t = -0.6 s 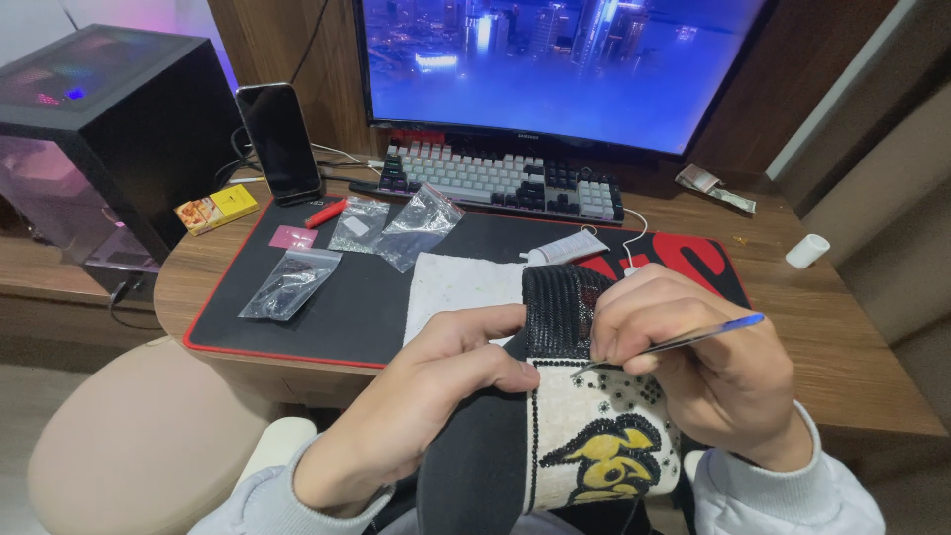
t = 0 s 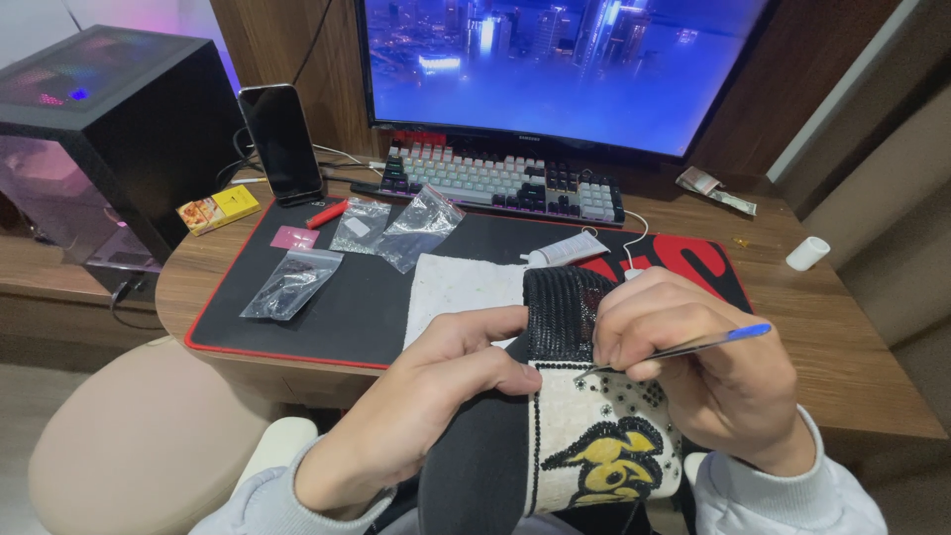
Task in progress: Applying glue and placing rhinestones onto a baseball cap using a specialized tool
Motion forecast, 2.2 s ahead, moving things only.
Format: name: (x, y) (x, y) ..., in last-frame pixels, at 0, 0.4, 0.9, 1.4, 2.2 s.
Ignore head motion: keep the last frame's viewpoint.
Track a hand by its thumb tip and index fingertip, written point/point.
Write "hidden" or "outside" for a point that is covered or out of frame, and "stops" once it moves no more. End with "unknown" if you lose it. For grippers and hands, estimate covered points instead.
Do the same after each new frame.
left hand: (523, 373)/(535, 322) (523, 373)/(541, 322) (526, 375)/(548, 321) (528, 374)/(566, 326) (525, 374)/(549, 323)

